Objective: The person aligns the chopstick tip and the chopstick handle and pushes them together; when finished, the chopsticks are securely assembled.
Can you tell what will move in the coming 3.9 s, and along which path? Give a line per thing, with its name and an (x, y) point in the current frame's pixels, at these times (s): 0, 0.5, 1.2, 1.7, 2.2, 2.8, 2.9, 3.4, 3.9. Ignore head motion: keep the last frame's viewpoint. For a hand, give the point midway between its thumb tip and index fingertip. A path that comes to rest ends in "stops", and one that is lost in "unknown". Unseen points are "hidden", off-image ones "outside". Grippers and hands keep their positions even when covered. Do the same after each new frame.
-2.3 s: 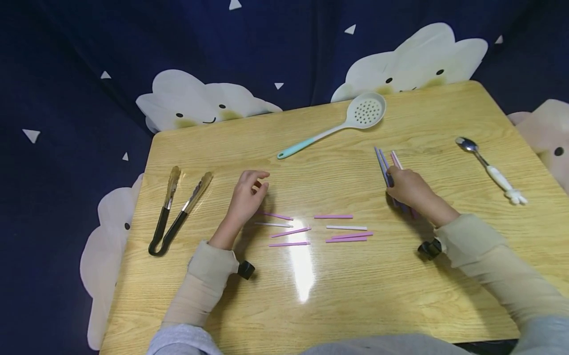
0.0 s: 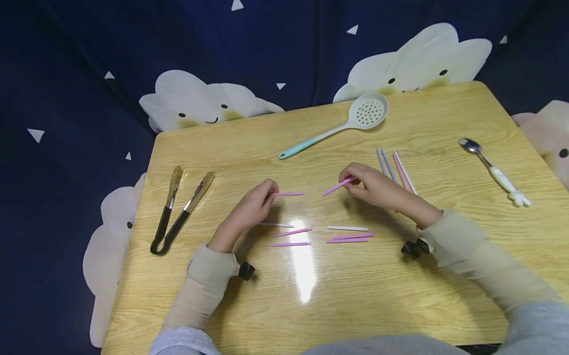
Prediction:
pink chopstick tip: (288, 194) (292, 187) (302, 183) (302, 182) (304, 181) (304, 180) (304, 181) (310, 161) (361, 141)
pink chopstick handle: (339, 185) (342, 178) (339, 177) (337, 177) (338, 176) (337, 175) (337, 178) (348, 170) (375, 164)
left hand: (279, 194) (289, 186) (296, 184) (298, 185) (300, 185) (301, 183) (302, 183) (285, 167) (277, 175)
right hand: (345, 184) (350, 178) (344, 178) (343, 178) (343, 179) (341, 178) (342, 179) (360, 175) (383, 175)

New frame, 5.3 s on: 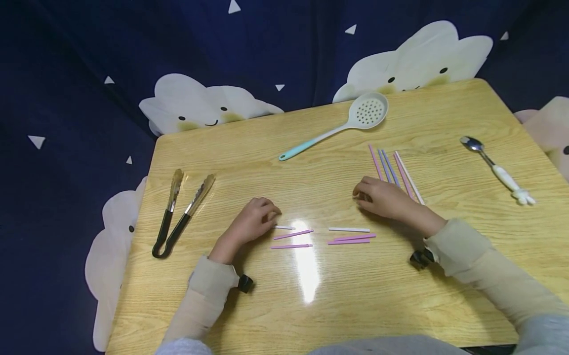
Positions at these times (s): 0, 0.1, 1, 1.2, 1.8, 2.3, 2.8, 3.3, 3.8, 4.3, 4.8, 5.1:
white chopstick tip: (284, 227) (284, 227) (284, 213) (285, 203) (290, 189) (303, 188) (307, 188) (310, 189) (309, 189) (307, 187) (303, 185) (321, 150)
white chopstick handle: (349, 229) (349, 229) (346, 216) (348, 201) (347, 183) (345, 184) (342, 185) (341, 186) (337, 187) (335, 186) (334, 184) (346, 165)
left hand: (280, 217) (280, 218) (279, 215) (279, 206) (286, 190) (297, 191) (302, 190) (306, 192) (305, 193) (304, 191) (302, 181) (288, 170)
right hand: (358, 200) (353, 210) (352, 215) (353, 202) (351, 184) (349, 185) (347, 187) (346, 189) (341, 191) (339, 187) (340, 184) (360, 172)

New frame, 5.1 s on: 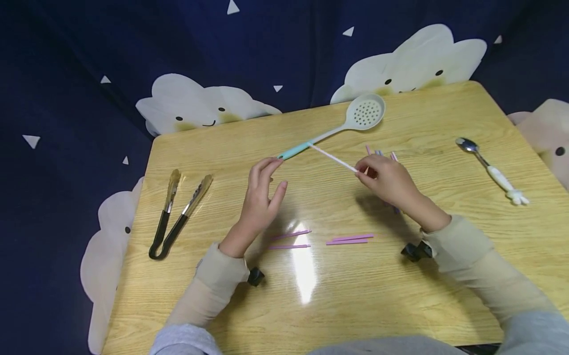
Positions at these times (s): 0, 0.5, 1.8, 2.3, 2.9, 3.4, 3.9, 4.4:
white chopstick tip: (319, 150) (361, 140) (360, 152) stops
white chopstick handle: (346, 165) (372, 164) (370, 179) stops
pink chopstick tip: (293, 234) (293, 234) (293, 234) (299, 232) (302, 229) (299, 208) (302, 190) (303, 187)
pink chopstick handle: (353, 237) (353, 237) (353, 237) (347, 236) (348, 230) (350, 193) (345, 181) (347, 176)
left hand: (286, 170) (284, 177) (295, 227) (297, 234) (295, 229) (295, 208) (295, 191) (295, 189)
right hand: (358, 172) (377, 169) (351, 212) (354, 235) (354, 228) (355, 194) (351, 182) (352, 178)

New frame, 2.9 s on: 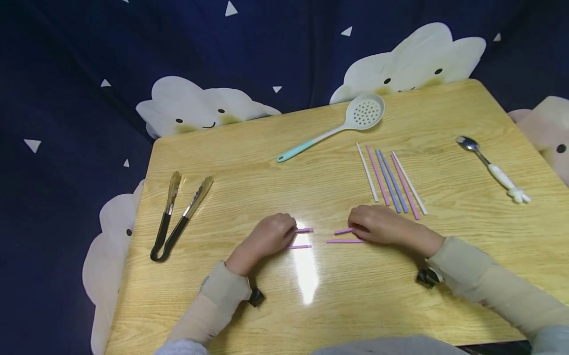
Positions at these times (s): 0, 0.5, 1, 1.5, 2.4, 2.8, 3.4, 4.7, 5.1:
pink chopstick tip: (301, 230) (298, 209) (300, 190) (301, 187) (303, 187) (307, 187) (305, 186) (334, 155) (352, 152)
pink chopstick handle: (349, 230) (350, 194) (344, 181) (345, 177) (340, 182) (340, 182) (339, 182) (355, 168) (359, 165)
left hand: (296, 230) (295, 209) (295, 192) (294, 189) (299, 190) (302, 191) (303, 189) (288, 194) (290, 209)
right hand: (354, 228) (355, 194) (350, 182) (351, 178) (350, 184) (351, 185) (348, 184) (363, 171) (368, 169)

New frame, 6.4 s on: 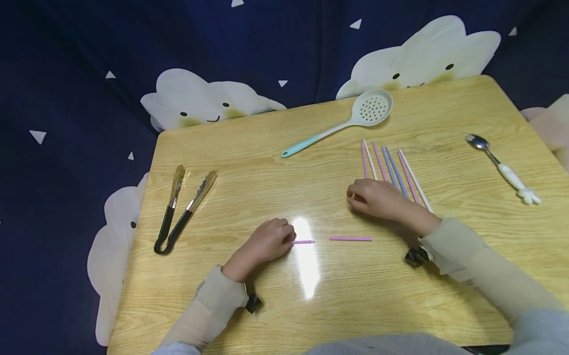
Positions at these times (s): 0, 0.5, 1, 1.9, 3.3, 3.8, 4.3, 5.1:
pink chopstick tip: (302, 242) (304, 217) (307, 198) (312, 179) (317, 180) (317, 180) (321, 179) (351, 142)
pink chopstick handle: (350, 239) (349, 238) (351, 208) (353, 174) (353, 176) (353, 178) (350, 178) (361, 166)
left hand: (294, 242) (295, 217) (296, 197) (302, 178) (310, 184) (311, 183) (314, 180) (297, 174)
right hand: (351, 200) (355, 241) (359, 210) (357, 175) (356, 179) (355, 180) (358, 179) (369, 173)

